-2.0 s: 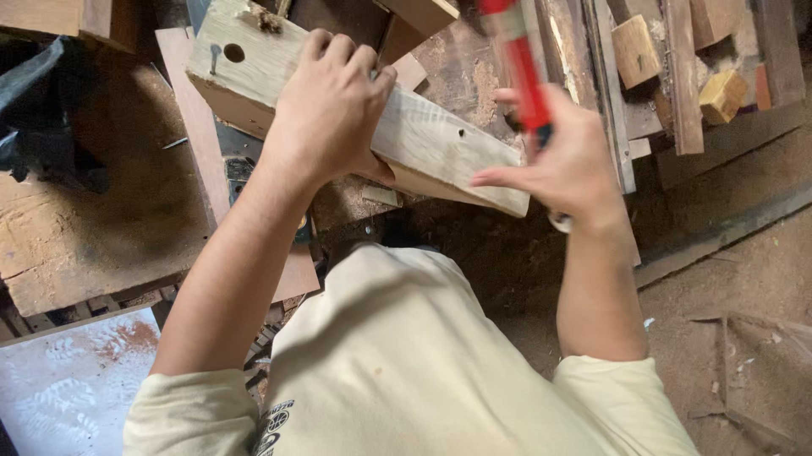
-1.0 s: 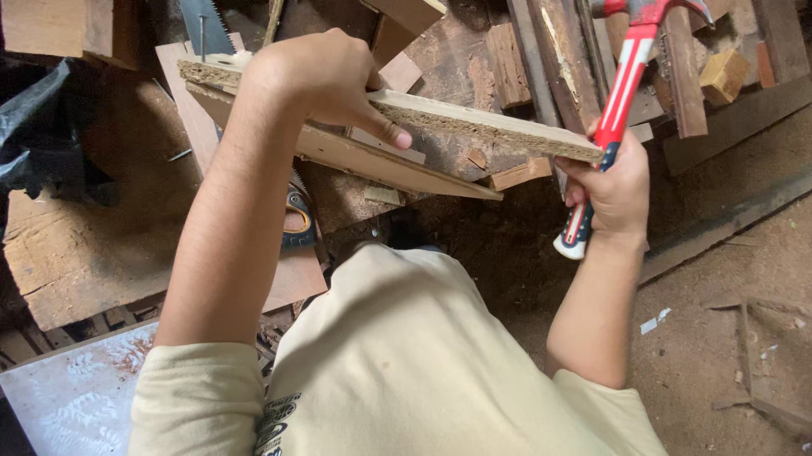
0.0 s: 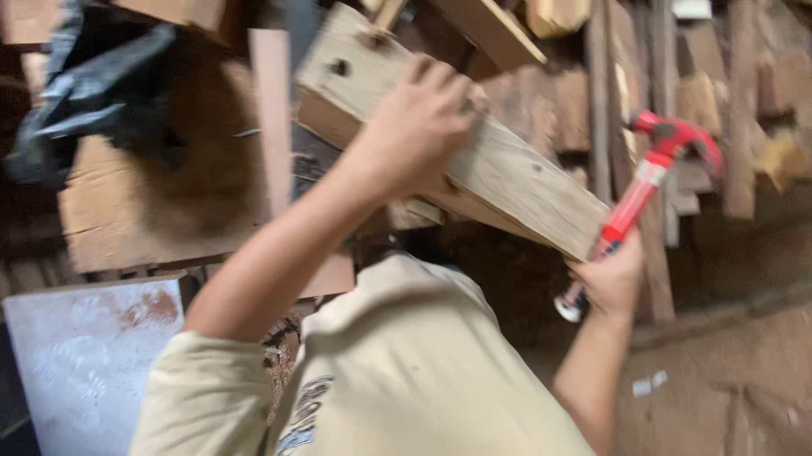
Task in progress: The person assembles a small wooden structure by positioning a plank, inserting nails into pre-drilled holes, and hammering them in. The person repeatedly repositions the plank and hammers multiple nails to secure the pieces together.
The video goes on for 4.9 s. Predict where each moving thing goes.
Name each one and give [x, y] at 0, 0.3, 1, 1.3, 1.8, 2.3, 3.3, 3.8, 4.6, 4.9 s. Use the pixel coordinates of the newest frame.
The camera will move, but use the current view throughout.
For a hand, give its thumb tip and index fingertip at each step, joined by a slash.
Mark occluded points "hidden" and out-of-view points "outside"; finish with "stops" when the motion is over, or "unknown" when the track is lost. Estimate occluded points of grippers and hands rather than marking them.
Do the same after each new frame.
red claw hammer: [644, 184] [627, 186] [701, 132] [478, 113] [543, 45] [550, 41] [555, 47] [548, 47] [474, 71] [532, 19]
pale wooden plank with holes: [457, 142] [448, 141] [470, 146] [455, 136] [466, 129] [465, 126] [467, 127] [465, 128] [469, 127] [473, 119]
thin brown plywood panel: [444, 199] [454, 199] [441, 204] [418, 189] [406, 187] [403, 182] [406, 183] [406, 186] [410, 194] [415, 185]
left hand: [448, 194]/[473, 90] [436, 157]/[473, 94] [465, 152]/[484, 92] [455, 181]/[473, 112] [444, 195]/[457, 107] [442, 189]/[457, 121] [446, 192]/[460, 111] [447, 190]/[461, 103] [452, 184]/[476, 114] [454, 176]/[456, 124]
right hand: [556, 245]/[596, 215] [559, 251]/[591, 216] [632, 196]/[634, 190] [509, 176]/[509, 159] [539, 125]/[533, 121] [553, 126]/[542, 125] [558, 131]/[547, 128] [553, 130]/[543, 128] [488, 146]/[484, 134] [505, 124]/[496, 119]

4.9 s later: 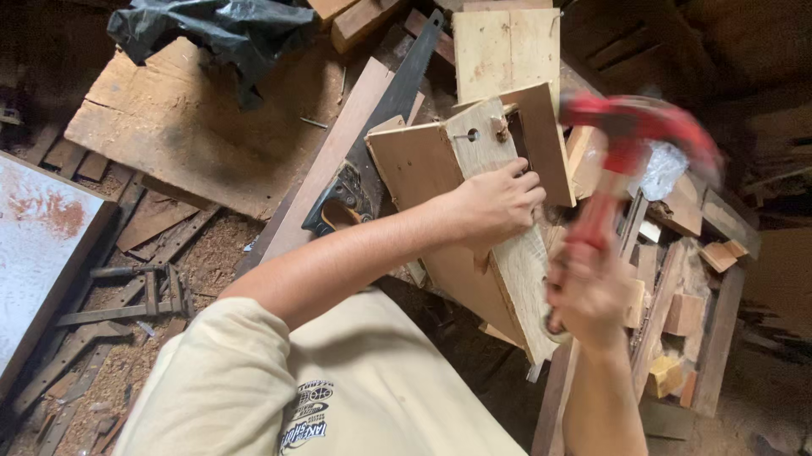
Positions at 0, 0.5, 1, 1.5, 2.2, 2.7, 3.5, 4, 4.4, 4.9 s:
red claw hammer: [609, 190] [540, 178] [630, 346] [529, 309] [587, 298] [565, 287] [658, 413] [666, 407] [570, 328] [570, 304]
pale wooden plank with holes: [514, 228] [509, 229] [510, 243] [496, 242] [546, 236] [522, 260] [527, 259] [527, 255] [522, 260] [525, 253]
thin brown plywood panel: [450, 253] [447, 249] [447, 255] [444, 275] [489, 257] [479, 259] [461, 262] [468, 252] [472, 264] [477, 278]
left hand: [478, 261]/[498, 224] [476, 264]/[520, 215] [465, 260]/[533, 209] [465, 259]/[514, 213] [516, 261]/[533, 191] [505, 284]/[523, 219] [513, 286]/[535, 221] [514, 294]/[514, 233] [514, 289]/[530, 232] [514, 286]/[528, 232]
right hand: [560, 243]/[549, 237] [547, 239]/[545, 230] [560, 349]/[581, 349] [453, 326]/[471, 318] [539, 289]/[552, 300] [505, 304]/[515, 294] [598, 403]/[592, 400] [606, 407]/[606, 395] [545, 365]/[540, 356] [550, 340]/[549, 337]

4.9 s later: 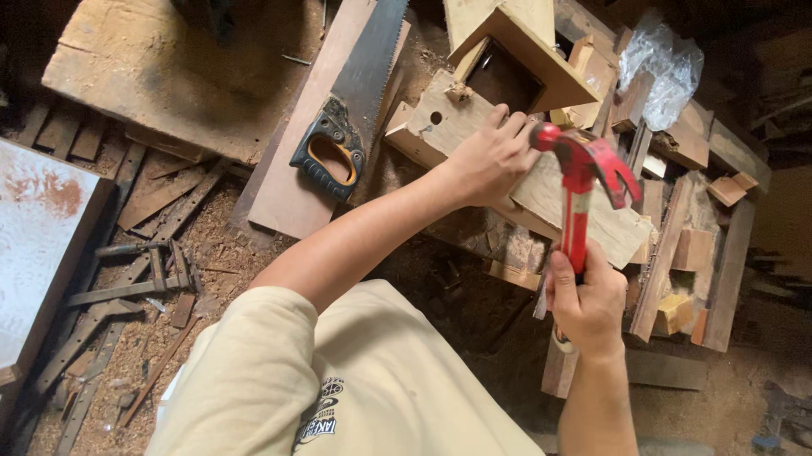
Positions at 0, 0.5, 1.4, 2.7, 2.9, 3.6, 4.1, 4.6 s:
red claw hammer: [576, 209] [491, 173] [577, 178] [493, 185] [589, 179] [603, 213] [559, 226] [466, 244]
pale wooden plank with holes: [527, 171] [527, 169] [515, 174] [524, 180] [515, 172] [519, 192] [512, 197] [515, 198]
thin brown plywood panel: [476, 203] [466, 200] [449, 190] [450, 189] [456, 197] [493, 206] hidden hidden
left hand: [515, 208]/[529, 147] [526, 189]/[531, 147] [518, 201]/[525, 149] [514, 224]/[530, 154] [510, 211]/[534, 149] [512, 230]/[547, 147] [460, 71]/[447, 88] [453, 103]/[445, 112]
right hand: [555, 248]/[554, 247] [500, 228]/[506, 206] [529, 218]/[530, 201] [505, 239]/[508, 230] [540, 228]/[533, 230] [568, 240]/[555, 237] [536, 254]/[527, 248] [443, 270]/[438, 267]

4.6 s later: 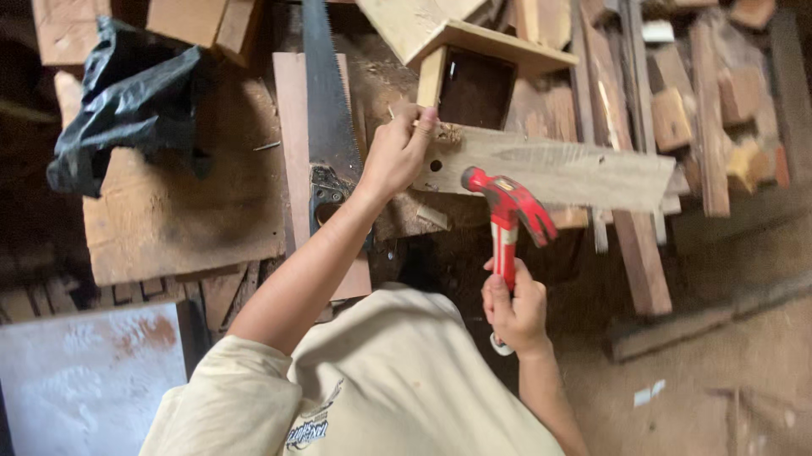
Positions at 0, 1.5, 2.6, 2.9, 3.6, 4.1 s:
red claw hammer: [504, 237] [538, 294] [585, 292] [552, 259] [586, 267] [517, 254]
pale wooden plank with holes: [533, 167] [535, 172] [530, 173] [529, 173] [526, 187] [523, 187]
left hand: [431, 113]/[427, 119] [426, 126]/[423, 141] [425, 124]/[428, 136] [425, 126]/[430, 131] [427, 126]/[432, 104] [426, 127]/[436, 120]
right hand: [492, 273]/[487, 269] [486, 300]/[483, 295] [535, 313]/[529, 308] [516, 292]/[512, 286] [548, 291]/[540, 289] [496, 287]/[490, 287]

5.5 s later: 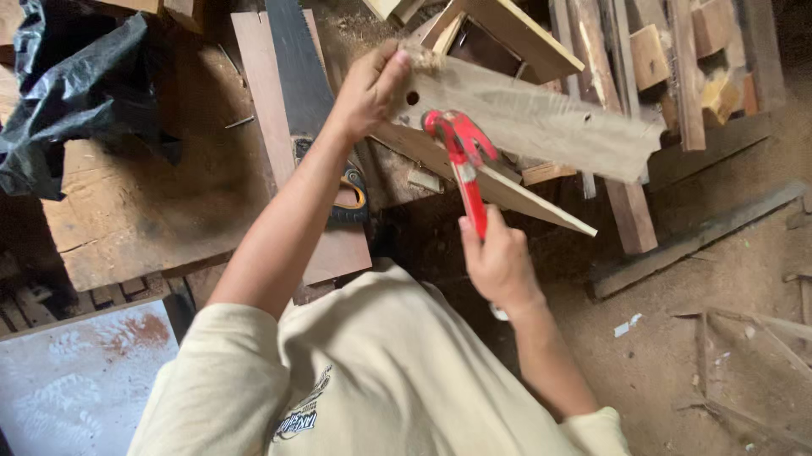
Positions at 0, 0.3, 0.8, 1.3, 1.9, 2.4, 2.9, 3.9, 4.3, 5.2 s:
red claw hammer: [467, 180] [555, 190] [652, 190] [621, 264] [646, 193] [616, 164] [614, 164] [611, 164] [617, 163] [622, 169]
pale wooden plank with holes: [523, 117] [517, 130] [513, 130] [507, 150] [503, 138] [488, 113] [468, 117] [466, 119] [470, 120] [476, 126]
thin brown plywood panel: [488, 187] [488, 187] [488, 187] [494, 198] [516, 184] [529, 159] [516, 164] [508, 169] [516, 172] [525, 177]
left hand: [408, 67]/[415, 67] [406, 75]/[418, 72] [395, 58]/[403, 66] [396, 52]/[409, 67] [369, 167]/[364, 98] [528, 188]/[583, 96] [495, 169]/[548, 76] [498, 156]/[545, 86] [504, 162]/[547, 87] [499, 170]/[550, 94]
right hand: [467, 228]/[475, 226] [514, 219]/[533, 217] [608, 201]/[611, 213] [544, 263]/[575, 268] [566, 196]/[598, 197] [540, 163]/[566, 171] [537, 157]/[569, 157] [554, 165]/[574, 157] [566, 165]/[574, 156] [550, 169]/[572, 157]

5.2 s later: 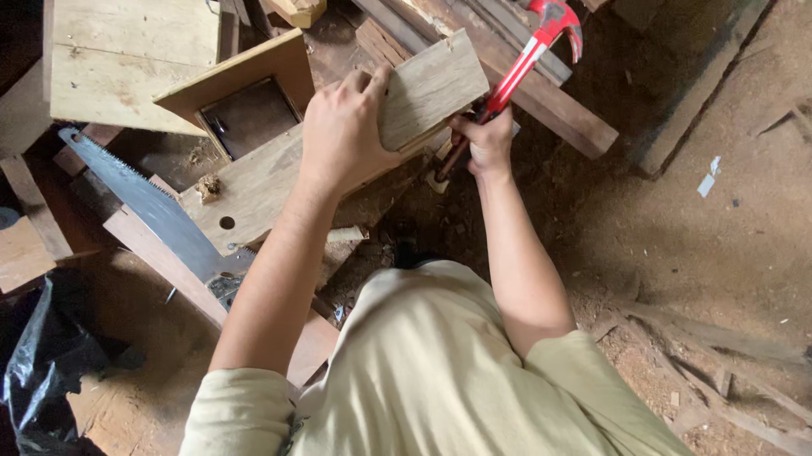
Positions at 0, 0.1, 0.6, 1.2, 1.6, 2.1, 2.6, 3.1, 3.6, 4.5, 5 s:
red claw hammer: [520, 67] [521, 70] [516, 45] [513, 68] [514, 71] [516, 67] [518, 71] [548, 145] [468, 196] [427, 176] [431, 167]
pale wooden plank with holes: [339, 142] [341, 144] [353, 135] [345, 145] [341, 144] [344, 144] [347, 146] [342, 159] [334, 163] [340, 155] [315, 156]
thin brown plywood panel: [387, 165] [390, 165] [386, 168] [383, 172] [383, 172] [382, 175] [382, 179] hidden hidden [334, 197] [334, 197]
left hand: [394, 159]/[378, 66] [396, 159]/[380, 67] [400, 157]/[398, 62] [417, 154]/[382, 71] [406, 158]/[382, 68] [399, 161]/[382, 72] [396, 164]/[380, 73] [404, 189]/[368, 119] [337, 184]/[339, 138] [348, 177]/[344, 129] [272, 240]/[161, 189]
right hand: [449, 119]/[470, 90] [450, 118]/[473, 88] [459, 88]/[463, 80] [449, 119]/[472, 89] [452, 122]/[475, 95] [450, 118]/[471, 91] [452, 119]/[474, 87] [510, 189]/[514, 188] [453, 236]/[455, 229] [435, 221]/[443, 219] [427, 212]/[431, 215]

